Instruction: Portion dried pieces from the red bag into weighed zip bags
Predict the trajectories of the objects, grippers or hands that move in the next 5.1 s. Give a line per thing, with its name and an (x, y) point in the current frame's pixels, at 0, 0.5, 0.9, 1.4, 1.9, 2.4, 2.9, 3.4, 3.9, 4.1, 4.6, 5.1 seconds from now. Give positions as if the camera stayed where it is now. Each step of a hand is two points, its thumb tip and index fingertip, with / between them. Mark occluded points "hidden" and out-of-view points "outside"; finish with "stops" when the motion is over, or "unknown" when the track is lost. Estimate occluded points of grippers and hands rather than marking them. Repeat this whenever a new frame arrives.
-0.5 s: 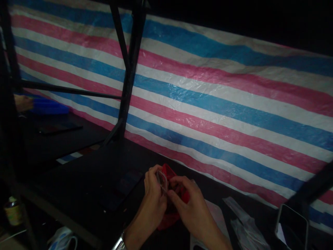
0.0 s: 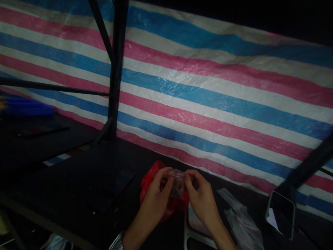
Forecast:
small clear zip bag with dried pieces: (177, 183) (177, 183) (185, 184) (181, 181) (178, 182) (195, 196) (204, 211) (204, 211) (204, 211) (203, 204) (188, 180) (187, 183)
left hand: (174, 176)/(173, 170) (179, 171)/(178, 172) (189, 173)/(188, 175) (183, 169)/(182, 173) (182, 171)/(180, 174) (187, 177)/(187, 179) (179, 172)/(180, 182) (183, 177)/(184, 189) (183, 178)/(186, 187) (187, 181)/(189, 192) (196, 180)/(193, 187) (188, 184)/(187, 194)
right hand: (185, 173)/(181, 178) (182, 172)/(180, 175) (189, 174)/(188, 179) (187, 174)/(184, 178) (183, 176)/(181, 179) (197, 181)/(200, 190) (211, 176)/(210, 179) (203, 184)/(200, 187) (202, 193)/(199, 194) (203, 186)/(203, 189) (188, 186)/(191, 180) (191, 184)/(194, 177)

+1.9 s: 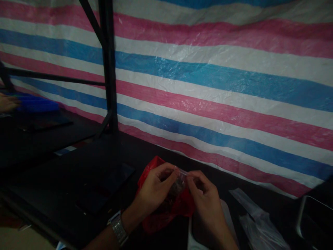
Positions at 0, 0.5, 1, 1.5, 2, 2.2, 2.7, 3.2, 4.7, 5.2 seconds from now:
small clear zip bag with dried pieces: (180, 182) (201, 200) (213, 216) (213, 216) (213, 216) (212, 209) (191, 181) (190, 185) (145, 171) (151, 171)
left hand: (183, 170)/(182, 173) (190, 178)/(191, 178) (180, 170)/(182, 182) (186, 177)/(187, 192) (186, 178)/(190, 189) (191, 182)/(194, 196) (202, 182)/(198, 189) (191, 186)/(190, 198) (149, 167)/(151, 171) (154, 171)/(156, 164)
right hand: (186, 175)/(184, 178) (204, 183)/(207, 193) (222, 174)/(220, 178) (211, 184)/(208, 187) (211, 194)/(207, 195) (212, 187)/(212, 190) (192, 189)/(195, 181) (195, 187)/(200, 177) (162, 182)/(158, 177) (167, 178)/(163, 173)

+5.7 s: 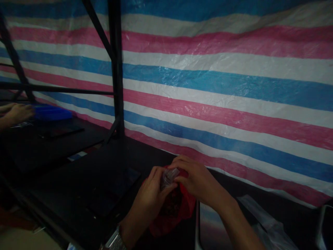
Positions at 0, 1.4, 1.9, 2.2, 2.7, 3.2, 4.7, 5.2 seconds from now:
small clear zip bag with dried pieces: (166, 181) (158, 179) (158, 177) (134, 174) (137, 190) (150, 186) (160, 193) (158, 193)
small clear plastic scoop cup: (174, 172) (172, 169) (169, 164) (164, 192) (165, 184) (167, 176) hidden hidden
left hand: (174, 181)/(171, 174) (165, 178)/(164, 175) (166, 175)/(164, 172) (147, 166)/(144, 172) (153, 179)/(151, 193) (156, 182)/(155, 181) (173, 191)/(167, 181) (168, 185)/(162, 201)
right hand: (177, 175)/(165, 173) (173, 173)/(168, 165) (173, 166)/(165, 159) (170, 196)/(160, 192) (156, 201)/(154, 197) (169, 182)/(164, 176) (167, 184)/(165, 192) (166, 186)/(165, 192)

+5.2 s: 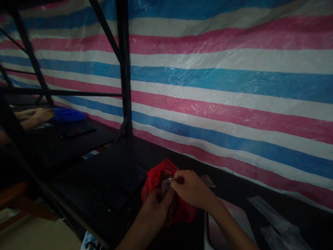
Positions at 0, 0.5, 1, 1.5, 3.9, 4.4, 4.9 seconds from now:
small clear zip bag with dried pieces: (167, 190) (167, 185) (179, 185) (212, 209) (222, 221) (178, 190) (188, 186)
left hand: (176, 183)/(171, 198) (176, 184)/(170, 180) (186, 188)/(185, 173) (212, 192)/(213, 197) unknown
right hand: (174, 183)/(174, 189) (178, 182)/(177, 189) (190, 183)/(186, 190) (219, 198)/(220, 205) (219, 195)/(224, 206) (176, 174)/(174, 177) (190, 177)/(192, 183)

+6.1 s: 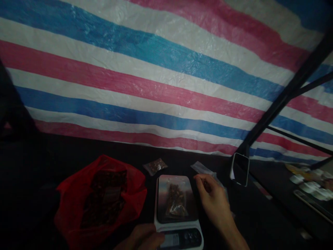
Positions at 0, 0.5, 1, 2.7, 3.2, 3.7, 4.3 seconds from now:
small clear zip bag with dried pieces: (176, 201) (176, 201) (156, 210) hidden (169, 166) stops
empty clear zip bag: (202, 169) (202, 169) (202, 169) hidden (198, 170) (164, 199) (148, 207)
right hand: (196, 177)/(192, 180) (186, 180)/(183, 179) (160, 192)/(159, 201) (178, 150)/(177, 153) (201, 172)/(198, 166) (183, 198)/(164, 186) (159, 200)/(161, 199)

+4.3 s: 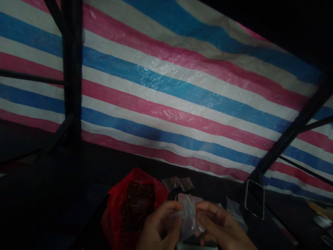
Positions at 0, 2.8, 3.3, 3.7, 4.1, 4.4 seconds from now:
small clear plastic scoop cup: (139, 206) hidden hidden hidden (154, 188) hidden
empty clear zip bag: (188, 217) (130, 219) (140, 206) (134, 192) (133, 186) (135, 182)
left hand: (180, 217)/(182, 209) (130, 211)/(133, 202) (141, 192)/(143, 195) (139, 181)/(138, 184) (140, 175)/(138, 180) (142, 171)/(141, 177)
right hand: (197, 212)/(189, 214) (144, 214)/(136, 202) (157, 198)/(149, 192) (157, 195)/(152, 187) (157, 190)/(150, 188) (153, 185)/(147, 185)

